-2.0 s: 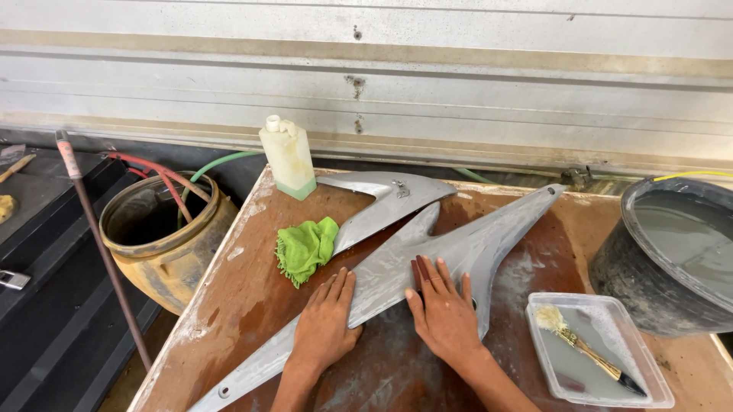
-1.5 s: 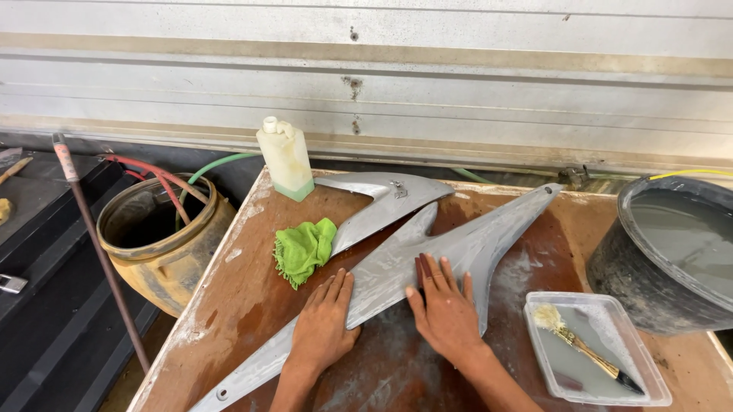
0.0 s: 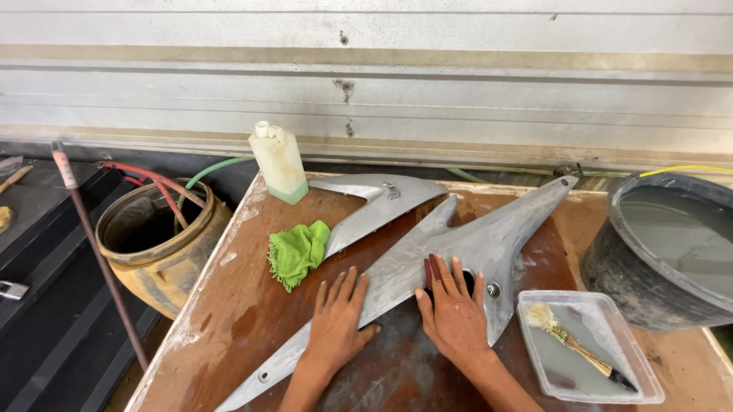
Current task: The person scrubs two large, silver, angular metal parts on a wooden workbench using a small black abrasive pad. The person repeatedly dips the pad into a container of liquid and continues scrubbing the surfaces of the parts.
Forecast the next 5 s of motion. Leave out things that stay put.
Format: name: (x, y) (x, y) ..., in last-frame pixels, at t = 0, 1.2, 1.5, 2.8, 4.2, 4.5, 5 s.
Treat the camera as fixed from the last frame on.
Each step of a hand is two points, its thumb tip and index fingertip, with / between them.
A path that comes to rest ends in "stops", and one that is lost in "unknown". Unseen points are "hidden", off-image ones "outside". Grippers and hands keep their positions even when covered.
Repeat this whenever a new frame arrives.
small dark maroon abrasive pad: (433, 271) (405, 289) (385, 309) (392, 300) (563, 356) (546, 336) (395, 300)
left hand: (373, 331)/(362, 275) (357, 330)/(346, 284) (356, 331)/(353, 286) (363, 317)/(361, 297) (555, 372)/(538, 354) (538, 360)/(534, 345) (349, 329)/(340, 301)
right hand: (419, 293)/(435, 266) (394, 315)/(399, 281) (378, 336)/(381, 300) (387, 327)/(388, 290) (564, 374)/(565, 373) (558, 347)/(551, 338) (391, 331)/(392, 288)

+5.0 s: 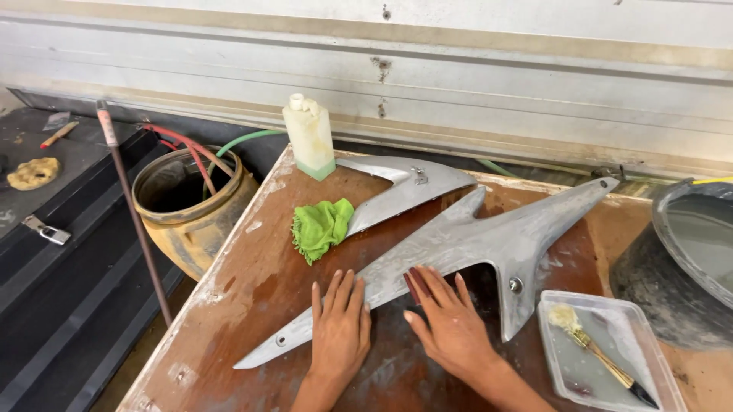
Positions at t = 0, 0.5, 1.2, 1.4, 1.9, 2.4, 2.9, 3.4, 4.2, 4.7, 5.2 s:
small dark maroon abrasive pad: (416, 285) (413, 280) (391, 288) (416, 273) (426, 275) (410, 291) (389, 302) (384, 304) (435, 277) (415, 287) (392, 296)
left hand: (367, 308)/(361, 280) (350, 305)/(343, 284) (355, 306)/(346, 283) (355, 307)/(348, 284) (371, 318)/(362, 286) (371, 314)/(361, 285) (370, 312)/(360, 285) (369, 312)/(359, 284) (369, 313)/(359, 286) (349, 332)/(349, 291) (346, 328)/(338, 294)
right hand: (408, 315)/(414, 274) (397, 307)/(411, 272) (384, 311)/(387, 278) (405, 296)/(415, 265) (412, 299)/(427, 267) (397, 319)/(408, 279) (380, 334)/(385, 294) (377, 333)/(380, 295) (418, 299)/(436, 264) (399, 315)/(412, 280) (379, 326)/(390, 291)

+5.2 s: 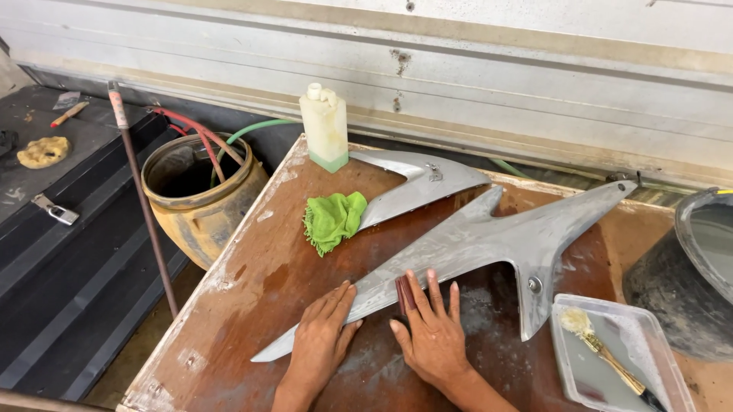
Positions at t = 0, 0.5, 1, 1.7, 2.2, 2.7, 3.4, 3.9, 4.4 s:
small dark maroon abrasive pad: (407, 293) (416, 291) (429, 278) (404, 292) (418, 284) (447, 272) (429, 283) (452, 270) (439, 281)
left hand: (358, 323)/(351, 288) (360, 323)/(353, 289) (365, 327)/(352, 289) (375, 281)/(370, 275) (380, 273)/(373, 269) (394, 290)/(397, 276) (405, 303)/(410, 278) (406, 300)/(405, 275) (384, 295)/(399, 276)
right hand: (392, 323)/(404, 288) (402, 320)/(414, 282) (415, 304)/(428, 272) (398, 319)/(401, 284) (410, 304)/(412, 272) (439, 292)/(445, 262) (418, 308)/(425, 274) (441, 288)/(447, 258) (427, 302)/(434, 270)

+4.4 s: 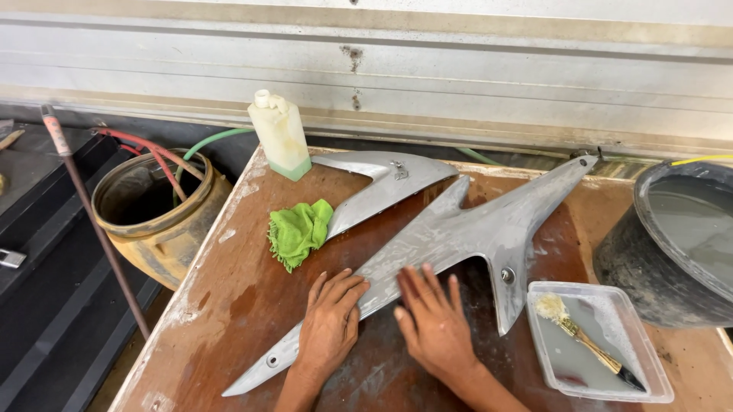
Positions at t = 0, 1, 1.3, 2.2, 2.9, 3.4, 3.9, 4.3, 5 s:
small dark maroon abrasive pad: (408, 285) (393, 297) (397, 293) (385, 299) (356, 317) (357, 311) (354, 312) (373, 302) (439, 260)
left hand: (354, 307)/(367, 286) (338, 300)/(356, 282) (336, 300)/(354, 282) (325, 302)/(343, 279) (323, 297)/(340, 279) (311, 289)/(329, 273) (310, 288)/(329, 274) (328, 293)/(339, 274) (377, 318)/(372, 279)
right hand: (398, 309)/(402, 274) (385, 324)/(388, 289) (389, 317)/(393, 283) (379, 324)/(380, 289) (351, 343)/(348, 309) (347, 341)/(350, 299) (347, 340)/(349, 304) (363, 330)/(365, 291) (428, 280)/(438, 251)

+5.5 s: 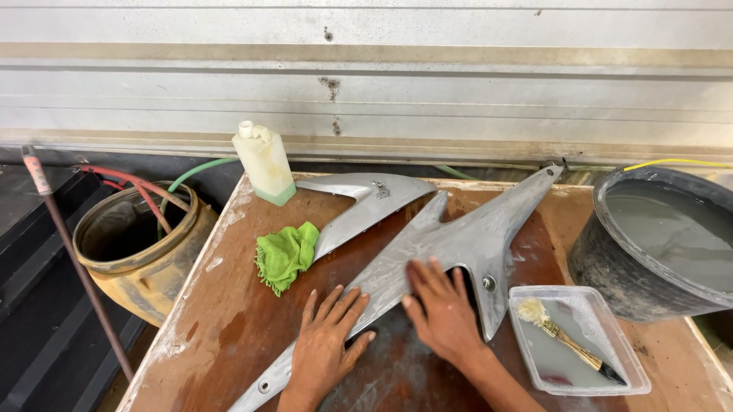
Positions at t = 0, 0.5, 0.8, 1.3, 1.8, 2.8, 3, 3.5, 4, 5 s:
small dark maroon abrasive pad: (416, 277) (408, 285) (433, 264) (429, 269) (415, 282) (419, 275) (387, 305) (385, 307) (411, 286) (408, 288)
left hand: (372, 336)/(365, 296) (371, 332)/(359, 295) (369, 330)/(355, 293) (369, 331)/(355, 294) (367, 331)/(352, 293) (366, 332)/(351, 293) (370, 332)/(352, 293) (356, 321)/(354, 298) (368, 334)/(358, 297) (365, 334)/(360, 300)
right hand: (407, 298)/(410, 268) (399, 310)/(402, 273) (421, 284)/(433, 256) (413, 289)/(429, 259) (405, 305)/(413, 272) (408, 298)/(418, 270) (378, 335)/(381, 296) (379, 332)/(378, 297) (406, 305)/(407, 279) (404, 306)/(402, 279)

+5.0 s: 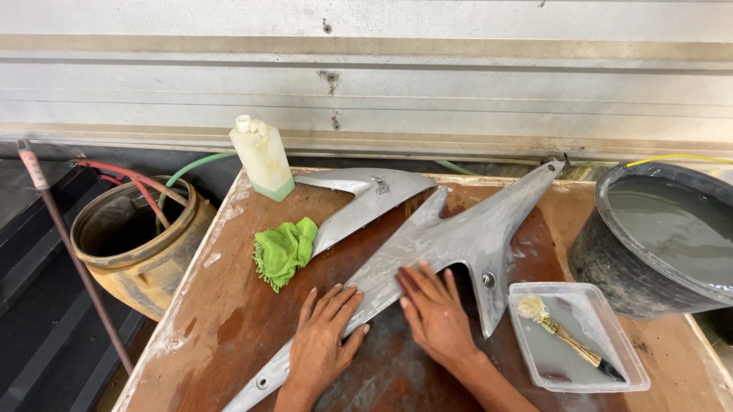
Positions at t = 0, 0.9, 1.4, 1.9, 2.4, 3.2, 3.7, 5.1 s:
small dark maroon abrasive pad: (408, 283) (419, 274) (421, 270) (409, 277) (419, 269) (414, 272) (427, 261) (431, 272)
right hand: (404, 301)/(402, 274) (416, 290)/(412, 265) (419, 283)/(415, 260) (408, 295)/(402, 274) (415, 281)/(412, 260) (411, 285)/(407, 263) (423, 278)/(424, 255) (413, 299)/(433, 277)

